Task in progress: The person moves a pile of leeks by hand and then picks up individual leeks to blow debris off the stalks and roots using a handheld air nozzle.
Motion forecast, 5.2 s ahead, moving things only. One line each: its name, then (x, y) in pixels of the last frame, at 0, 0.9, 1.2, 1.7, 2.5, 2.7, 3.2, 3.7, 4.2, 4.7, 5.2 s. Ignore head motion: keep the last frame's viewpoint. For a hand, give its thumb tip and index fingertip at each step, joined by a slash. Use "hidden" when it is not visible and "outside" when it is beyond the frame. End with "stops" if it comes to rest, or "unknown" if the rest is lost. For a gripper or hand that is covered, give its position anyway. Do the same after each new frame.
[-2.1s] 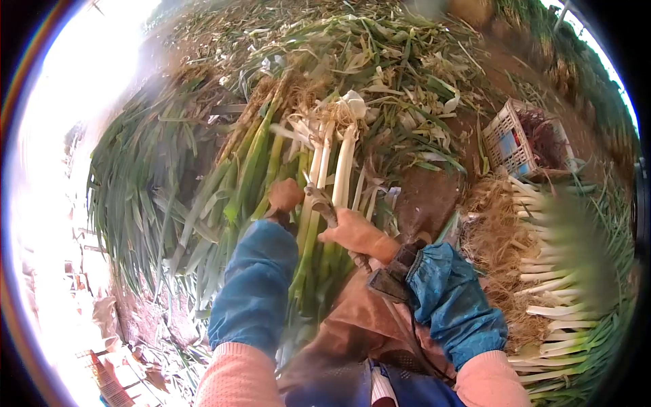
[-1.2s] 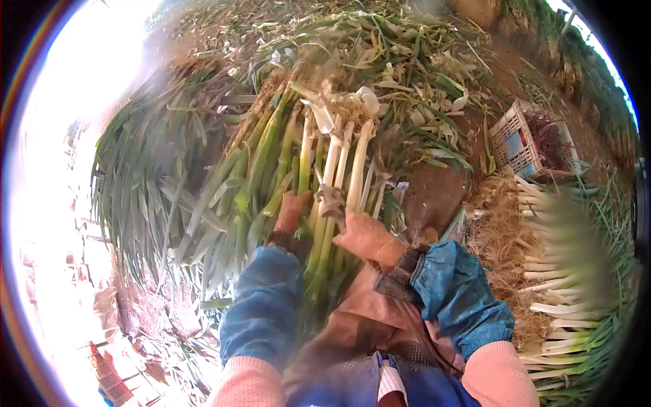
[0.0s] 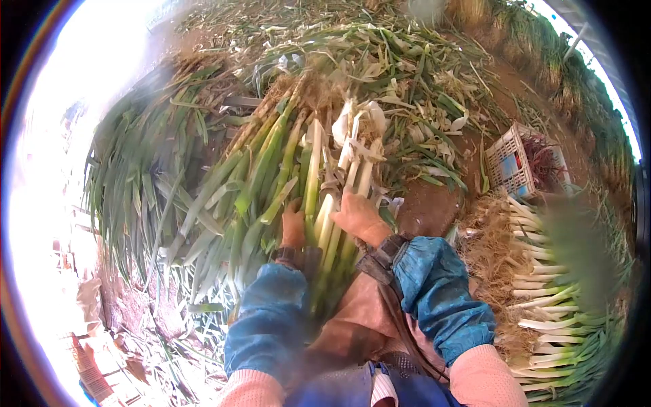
handheld air nozzle: (333, 186) (341, 166) (342, 162) (330, 194) (338, 213) (340, 214) (341, 216) (334, 187) (335, 157) (332, 173) (311, 200)
thick leek with loose skin: (313, 178) (327, 194) (327, 191) (341, 170) stops
slender leek: hidden (329, 140) (329, 140) (329, 140) (329, 140) (329, 140) (320, 162) (320, 159) (326, 152) (330, 145) (330, 145)
left hand: (304, 210)/(304, 199) (308, 222)/(309, 206) (309, 222)/(310, 207) (324, 216)/(323, 201) (306, 187)/(309, 183) (314, 192)/(313, 192) (318, 194)/(308, 194) (320, 190)/(308, 194) (323, 194)/(313, 193) (291, 178)/(285, 173) (296, 190)/(286, 188)
right hand: (339, 212)/(351, 196) (349, 191)/(361, 179) (345, 183)/(356, 175) (340, 217)/(354, 201) (343, 244)/(349, 227) (343, 244)/(347, 227) (343, 249)/(347, 231) (337, 213)/(348, 207) (333, 181)/(345, 176) (332, 208)/(347, 196) (318, 227)/(332, 212)

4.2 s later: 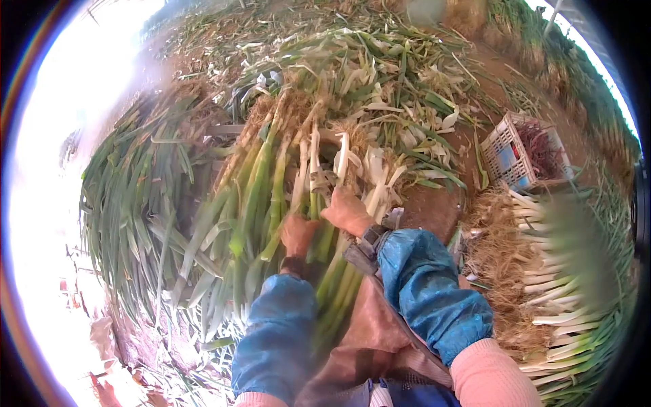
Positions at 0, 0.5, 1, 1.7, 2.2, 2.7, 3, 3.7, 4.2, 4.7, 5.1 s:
handheld air nozzle: (325, 183) (324, 203) (306, 236) (311, 220) (307, 229) (317, 261) (321, 260) (313, 275) (332, 225) (329, 213) (356, 235)
slender pale leek: (299, 183) (301, 190) (301, 190) (301, 190) (301, 190) (301, 190) (301, 190) (282, 213) (304, 243) (319, 253) (323, 212)
thick white leek: (278, 183) (278, 183) (287, 190) (302, 233) (312, 231) (334, 185) stops
left hand: (318, 223)/(308, 222) (282, 210)/(276, 205) (289, 222)/(279, 221) (307, 282)/(296, 278) (316, 298)/(305, 293) (298, 265)/(297, 258) (282, 265)/(278, 258) (276, 261)/(260, 253) (301, 283)/(289, 269) (315, 316)/(299, 298) (316, 281)/(298, 270)
right hand: (326, 210)/(338, 201) (328, 241)/(343, 225) (316, 263)/(328, 244) (322, 245)/(332, 230) (325, 258)/(337, 237) (332, 292)/(341, 272) (332, 293)/(342, 271) (330, 310)/(339, 283) (341, 259)/(354, 238) (340, 247)/(351, 227) (364, 268)/(379, 248)

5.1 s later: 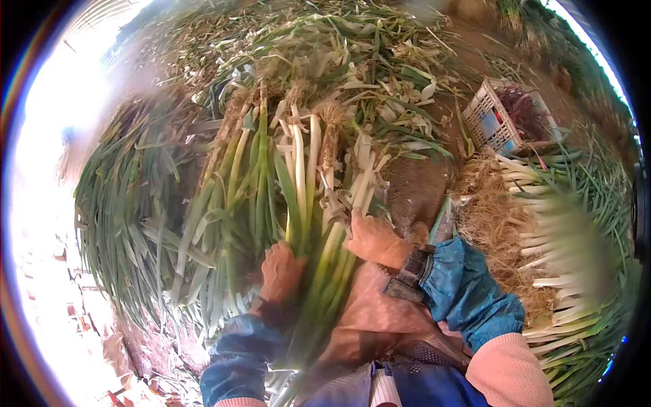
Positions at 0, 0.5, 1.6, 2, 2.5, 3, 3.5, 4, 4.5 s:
handheld air nozzle: (337, 208) (351, 166) (298, 182) (291, 203) (295, 214) (291, 206) (297, 215) (294, 219) (291, 208)
slender pale leek: (301, 188) (302, 185) (295, 167) stops
long green leek: (262, 163) (262, 163) (265, 152) (264, 187) (260, 194) (269, 216) (273, 226) (275, 237) (277, 202)
left hand: (304, 260)/(285, 251) (307, 263)/(286, 245) (266, 197)/(262, 194) (273, 248)/(263, 243) (274, 229)/(259, 228) (277, 253)/(269, 246) (283, 274)/(272, 260) (285, 286)/(275, 273) (269, 244)/(264, 234)
right hand: (348, 240)/(361, 218) (357, 188)/(367, 172) (313, 215)/(321, 190) (311, 235)/(316, 214) (313, 244)/(320, 223) (308, 235)/(314, 218) (314, 245)/(320, 227) (307, 248)/(315, 230) (304, 240)/(312, 216)

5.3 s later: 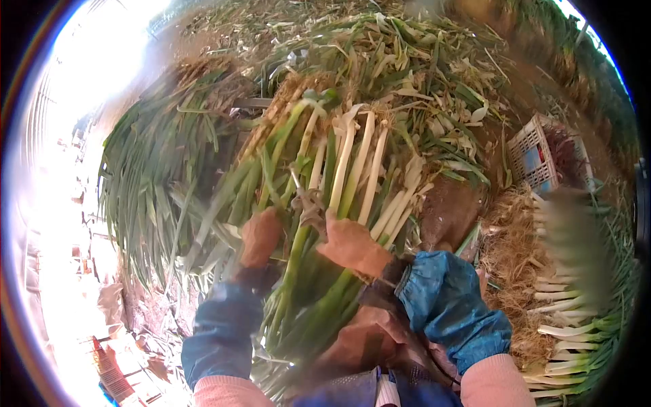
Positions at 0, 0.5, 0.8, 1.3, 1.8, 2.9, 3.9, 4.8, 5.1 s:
handheld air nozzle: (309, 209) (324, 231) (337, 215) (333, 206) (343, 202) (315, 238) (342, 212) (342, 201) (430, 214)
yellow-green leek: (302, 178) (297, 216) (296, 177) (309, 202) (321, 224) (346, 193) (346, 193) hidden hidden
long curved leek: (282, 142) (282, 142) (282, 142) (282, 142) (282, 142) (285, 162) (320, 212) (326, 224) (331, 202)
left hand: (275, 218)/(273, 219) (293, 300)/(292, 296) (300, 196)/(295, 194) (304, 235)/(298, 233) (320, 258)/(316, 252) (283, 215)/(275, 208) (301, 276)/(297, 271) (310, 290)/(301, 276) (297, 267)/(291, 258)
right hand: (323, 243)/(337, 217) (334, 267)/(348, 243) (344, 251)/(359, 229) (338, 243)/(354, 221) (348, 239)/(363, 217) (330, 272)/(340, 241) (348, 243)/(362, 225) (347, 235)/(360, 220) (423, 238)/(423, 232)

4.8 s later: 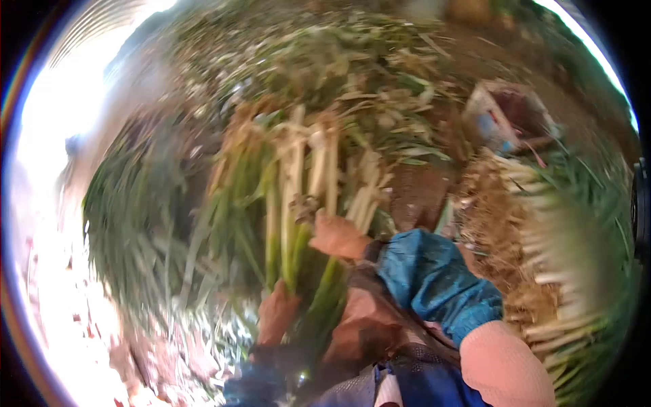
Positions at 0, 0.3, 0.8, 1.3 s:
handheld air nozzle: (304, 209) (382, 198) (529, 292) (489, 303)
long curved leek: (289, 229) (289, 210) (303, 216) (281, 210)
left hand: (295, 296)/(284, 285) (280, 278)/(272, 272) (296, 274)/(284, 257) (265, 263)/(262, 252)
right hand: (316, 238)/(325, 222) (380, 221)/(382, 216) (521, 309)/(524, 299) (493, 309)/(497, 306)

